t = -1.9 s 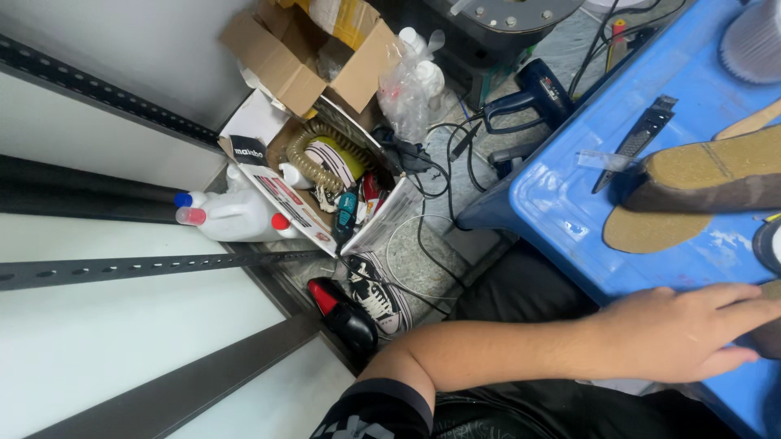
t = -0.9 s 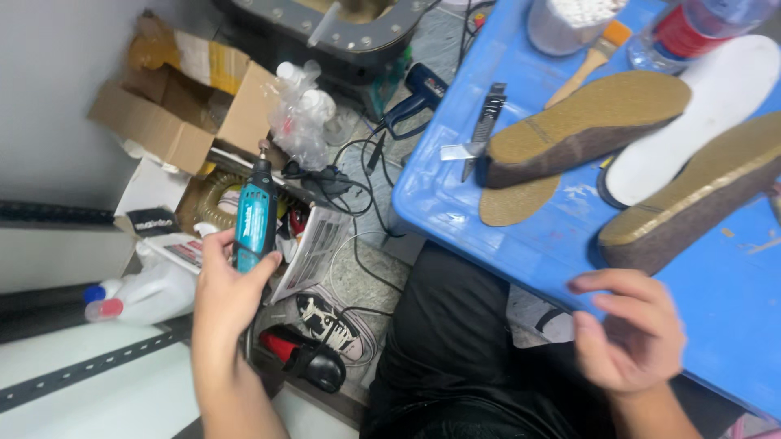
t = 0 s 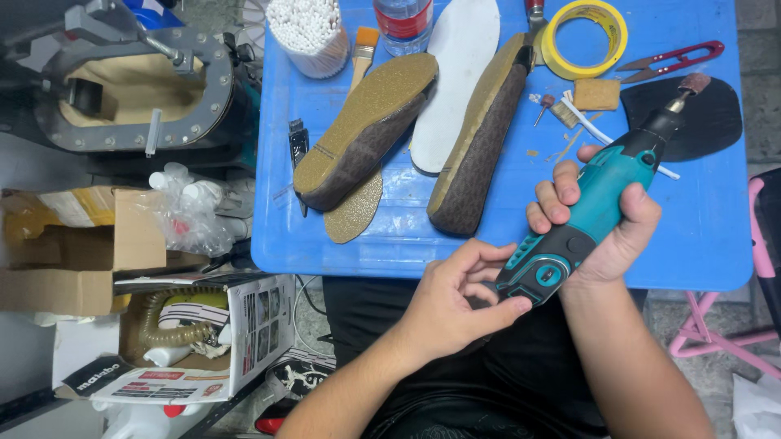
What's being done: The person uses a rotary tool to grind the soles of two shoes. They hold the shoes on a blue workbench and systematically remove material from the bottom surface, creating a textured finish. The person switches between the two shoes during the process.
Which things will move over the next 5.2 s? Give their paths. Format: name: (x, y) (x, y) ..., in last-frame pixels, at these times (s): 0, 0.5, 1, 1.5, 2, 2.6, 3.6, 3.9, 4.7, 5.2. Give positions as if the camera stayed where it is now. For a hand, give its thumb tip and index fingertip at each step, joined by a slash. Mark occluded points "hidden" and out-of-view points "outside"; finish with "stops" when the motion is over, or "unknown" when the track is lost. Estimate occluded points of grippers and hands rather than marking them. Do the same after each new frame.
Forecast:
teal and black rotary tool: (598, 201) (634, 239) (732, 232) (720, 235) (596, 244) (566, 233) (590, 233) (571, 226) (561, 224) (560, 225)
brown shoe with tan sole: (483, 137) (483, 137) (478, 156) (483, 176) (409, 216) (406, 222) (410, 214) (408, 214) (409, 221) (408, 222)
left hand: (521, 306)/(514, 254) (439, 202)/(426, 185) (497, 188)/(456, 151) (519, 168)/(461, 116) (398, 226)/(388, 207) (413, 294)/(414, 266) (432, 243)/(439, 182) stops
right hand: (640, 197)/(587, 174) (641, 237)/(592, 190) (700, 246)/(678, 207) (695, 269)/(688, 216) (564, 271)/(535, 203) (545, 262)/(517, 202) (564, 267)/(543, 195) (548, 259)/(530, 190) (551, 253)/(534, 190) (552, 255)/(540, 194)

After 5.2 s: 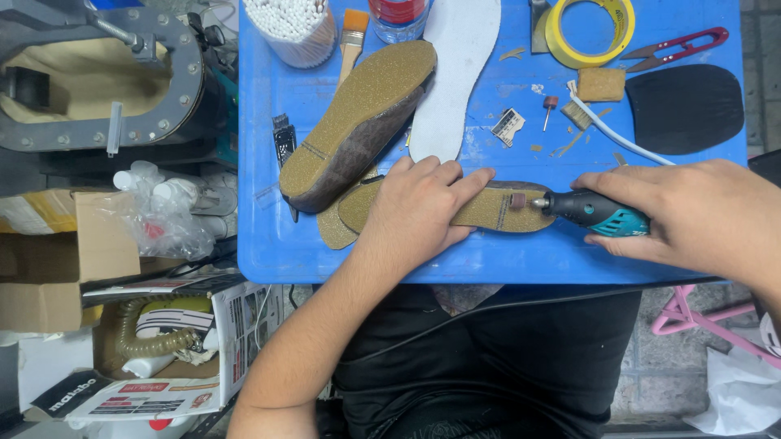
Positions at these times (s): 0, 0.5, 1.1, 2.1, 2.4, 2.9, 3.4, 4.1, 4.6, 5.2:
teal and black rotary tool: (624, 218) (700, 232) (685, 235) (649, 220) stops
brown shoe with tan sole: (445, 207) (468, 195) (479, 216) (467, 206) stops
left hand: (467, 233)/(487, 171) (495, 211)/(524, 156) (505, 236)/(526, 168) (496, 218)/(516, 175) stops
right hand: (598, 247)/(586, 182) (650, 258)/(659, 191) (645, 256)/(649, 195) (615, 236)/(616, 178) (613, 237)/(616, 178) (613, 232)/(619, 179) stops

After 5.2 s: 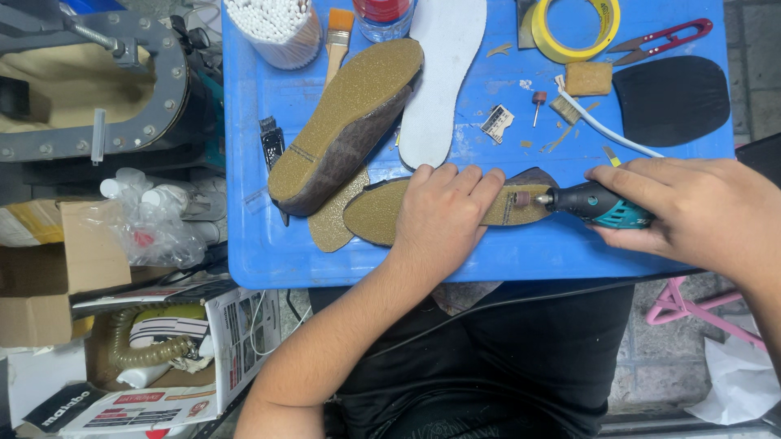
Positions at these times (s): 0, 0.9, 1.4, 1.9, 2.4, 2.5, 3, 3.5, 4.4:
teal and black rotary tool: (627, 209) (626, 212) (622, 214) (625, 211) (621, 217) (621, 217) (622, 218) (620, 220) (617, 223)
right hand: (597, 226)/(600, 174) (596, 231)/(598, 177) (597, 231)/(597, 178) (595, 232)/(597, 178) (597, 236)/(596, 181) (596, 234)/(596, 181) (596, 239)/(597, 183) (595, 239)/(595, 184) (595, 244)/(593, 188)

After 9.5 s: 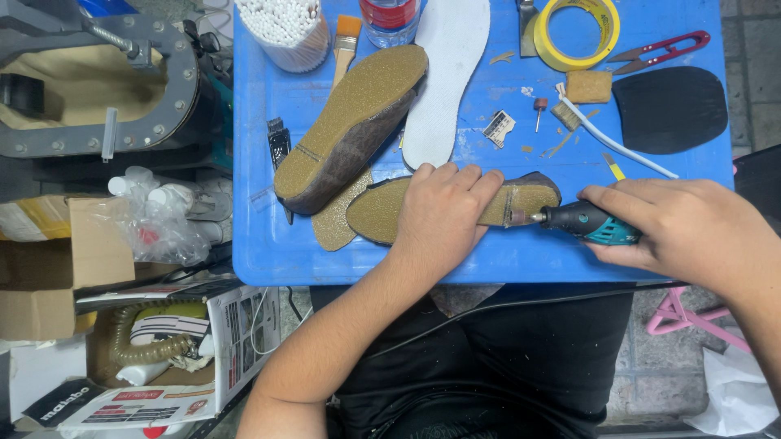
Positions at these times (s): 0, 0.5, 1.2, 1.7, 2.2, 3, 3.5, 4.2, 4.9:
teal and black rotary tool: (615, 227) (615, 229) (627, 208) (624, 206) (625, 208) (626, 208) (627, 206) (623, 211) (620, 218)
right hand: (591, 248)/(592, 192) (593, 253)/(593, 197) (600, 227)/(602, 176) (595, 224)/(600, 172) (595, 227)/(599, 174) (595, 226)/(600, 176) (598, 226)/(601, 175) (596, 233)/(598, 178) (596, 236)/(598, 183)

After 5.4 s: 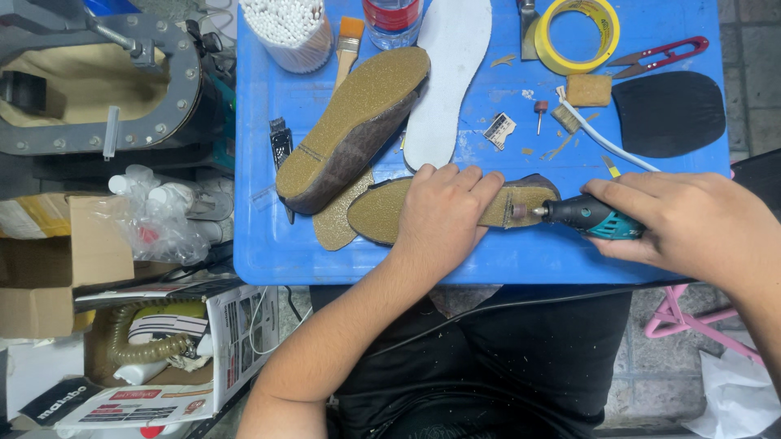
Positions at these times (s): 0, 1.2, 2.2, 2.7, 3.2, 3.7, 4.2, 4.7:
teal and black rotary tool: (619, 221) (616, 223) (696, 240) (618, 219) (606, 218) (605, 220) (606, 218) (670, 218)
left hand: (482, 225)/(495, 179) (481, 225)/(494, 180) (497, 246)/(506, 174) (501, 237)/(525, 164) (515, 236)/(517, 226) (506, 224)/(498, 218) (493, 247)/(503, 177) (499, 233)/(509, 163)
right hand: (596, 242)/(596, 189) (595, 242)/(595, 190) (656, 253)/(656, 200) (605, 223)/(594, 189) (590, 214)/(579, 186) (590, 212)/(576, 188) (593, 213)/(578, 188) (636, 213)/(633, 180)

